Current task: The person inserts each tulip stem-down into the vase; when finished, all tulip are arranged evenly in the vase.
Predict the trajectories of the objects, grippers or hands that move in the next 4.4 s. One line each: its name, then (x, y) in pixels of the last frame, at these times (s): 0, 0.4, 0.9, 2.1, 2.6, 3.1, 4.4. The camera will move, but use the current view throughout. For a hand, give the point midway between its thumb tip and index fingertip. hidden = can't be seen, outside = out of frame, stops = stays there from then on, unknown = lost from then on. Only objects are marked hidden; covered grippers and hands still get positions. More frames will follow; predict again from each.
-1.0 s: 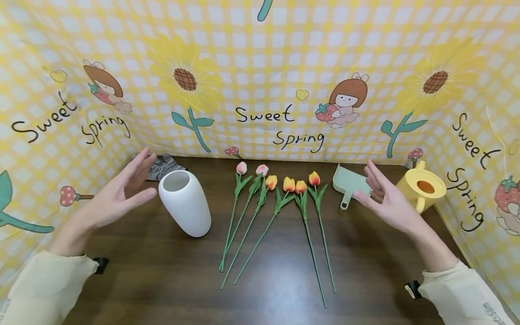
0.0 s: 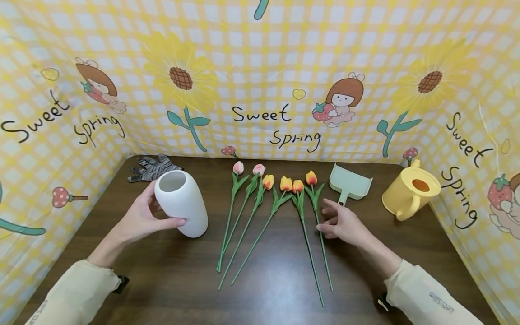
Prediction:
orange-yellow tulip: (316, 213) (316, 213) (317, 213) (321, 205) (316, 198) (317, 188) (284, 135)
right hand: (310, 212) (306, 219) (306, 219) (311, 212) (305, 206) (304, 198) (257, 147)

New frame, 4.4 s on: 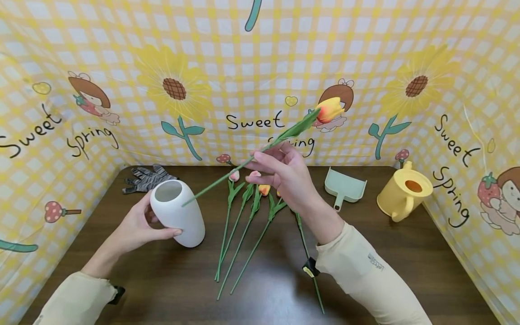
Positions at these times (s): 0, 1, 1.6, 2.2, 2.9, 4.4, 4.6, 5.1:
orange-yellow tulip: (277, 142) (230, 140) (198, 141) (173, 146) (144, 153) (138, 179) stops
right hand: (251, 153) (202, 157) (178, 168) (164, 174) (155, 176) (161, 174) (168, 171) (247, 177)

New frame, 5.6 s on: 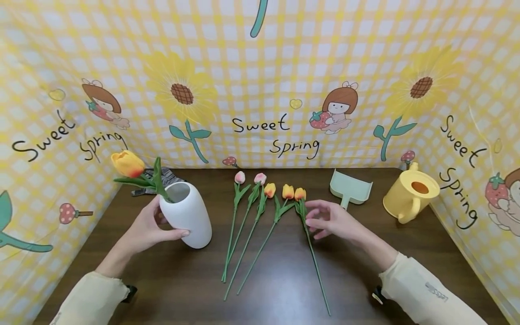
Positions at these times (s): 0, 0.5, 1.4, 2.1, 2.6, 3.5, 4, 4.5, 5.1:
orange-yellow tulip: (306, 230) (306, 230) (306, 230) (308, 230) (308, 229) (309, 223) (312, 215) (313, 204) (312, 197)
right hand: (296, 211) (305, 223) (298, 228) (298, 232) (298, 231) (299, 226) (300, 221) (301, 210) (301, 203)

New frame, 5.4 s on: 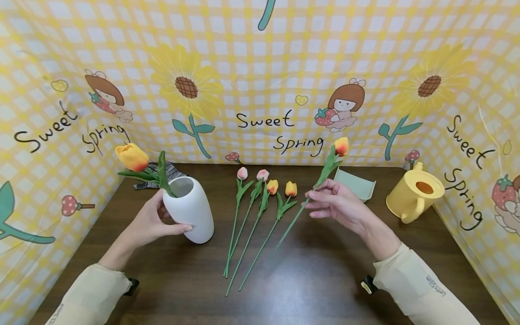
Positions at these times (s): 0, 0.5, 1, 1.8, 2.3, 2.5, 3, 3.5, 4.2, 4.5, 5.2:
orange-yellow tulip: (317, 185) (308, 169) (295, 146) (267, 139) (239, 140) (229, 137) (213, 146) (185, 141) (165, 147) (159, 151) (154, 153)
right hand: (303, 193) (288, 174) (271, 154) (236, 152) (214, 154) (205, 157) (192, 167) (180, 169) (171, 172) (167, 172) (167, 175)

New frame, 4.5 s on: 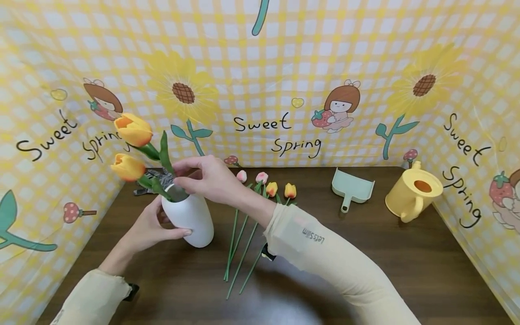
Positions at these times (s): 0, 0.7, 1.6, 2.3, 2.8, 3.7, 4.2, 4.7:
orange-yellow tulip: (157, 156) (153, 158) (158, 169) stops
orange-yellow tulip: (289, 200) (289, 200) (289, 200) (289, 200) (289, 200) (289, 200) (275, 222) (274, 222)
right hand: (165, 176) (165, 179) (167, 179) (209, 167) (250, 190) (267, 230) (264, 229) (261, 230)

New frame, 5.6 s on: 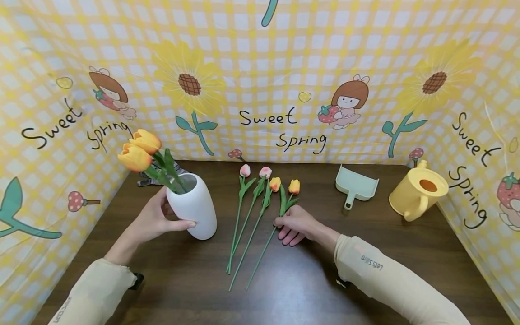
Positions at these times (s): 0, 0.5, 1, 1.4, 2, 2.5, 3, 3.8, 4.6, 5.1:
orange-yellow tulip: (281, 217) (283, 215) (285, 211) (286, 210) (288, 207) (289, 207) (297, 190) (314, 177) (321, 141) (300, 131)
right hand: (268, 226) (269, 226) (275, 218) (276, 208) (277, 207) (278, 207) (284, 195) (296, 185) (291, 152) (270, 142)

